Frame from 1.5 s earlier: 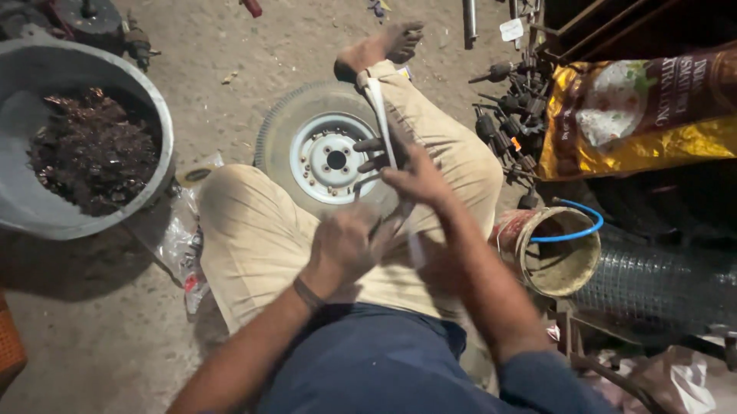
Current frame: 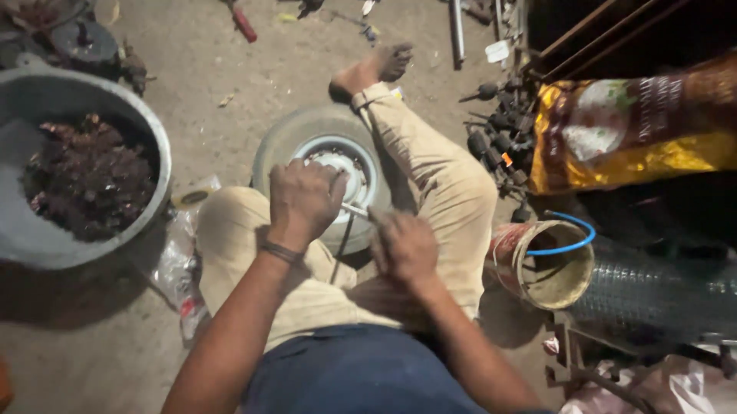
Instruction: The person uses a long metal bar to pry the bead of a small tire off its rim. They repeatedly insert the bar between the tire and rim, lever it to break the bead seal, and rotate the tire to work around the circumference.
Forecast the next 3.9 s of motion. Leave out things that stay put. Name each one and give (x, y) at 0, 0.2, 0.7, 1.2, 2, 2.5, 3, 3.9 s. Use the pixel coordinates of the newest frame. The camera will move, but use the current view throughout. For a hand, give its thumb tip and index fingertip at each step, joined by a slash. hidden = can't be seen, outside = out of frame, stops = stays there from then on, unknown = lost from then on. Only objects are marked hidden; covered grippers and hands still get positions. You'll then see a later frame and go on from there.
long metal T-handle bar: (351, 209) (373, 206) (392, 200) (369, 205) (347, 204) (381, 185) (379, 205) (364, 188)
left hand: (341, 180)/(328, 184) (370, 254)/(368, 251) (409, 209)/(408, 179) (365, 224)/(355, 210) (337, 183)/(323, 189) (374, 257)/(363, 229) (396, 179)/(384, 159) (363, 261)/(351, 246)
right hand: (373, 233)/(374, 212) (392, 157)/(389, 144) (387, 221)/(382, 197) (407, 148)/(410, 131) (356, 232)/(362, 196) (364, 202)/(387, 155) (376, 234)/(369, 201) (344, 203)/(359, 163)

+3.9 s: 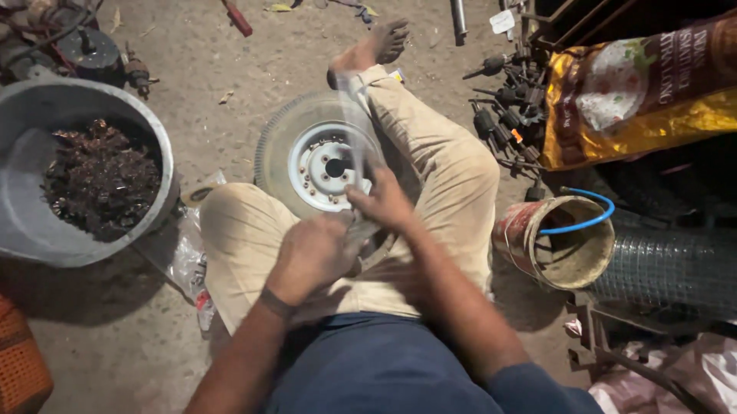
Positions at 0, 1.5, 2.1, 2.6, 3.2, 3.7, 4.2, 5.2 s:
long metal T-handle bar: (359, 173) (366, 185) (358, 165) (382, 180) (367, 156) (369, 174) (386, 164) (364, 173)
left hand: (361, 247)/(350, 232) (359, 177)/(344, 179) (375, 163)/(369, 149) (400, 222)/(375, 159) (384, 153)/(376, 166) (390, 166)/(379, 175) (394, 170)/(388, 175) (389, 173)/(383, 179)
right hand: (341, 190)/(354, 148) (378, 163)/(384, 149) (374, 184)/(368, 175) (359, 108)/(366, 86) (374, 248)/(373, 234) (278, 232)/(291, 204) (404, 142)/(427, 150) (319, 203)/(305, 182)

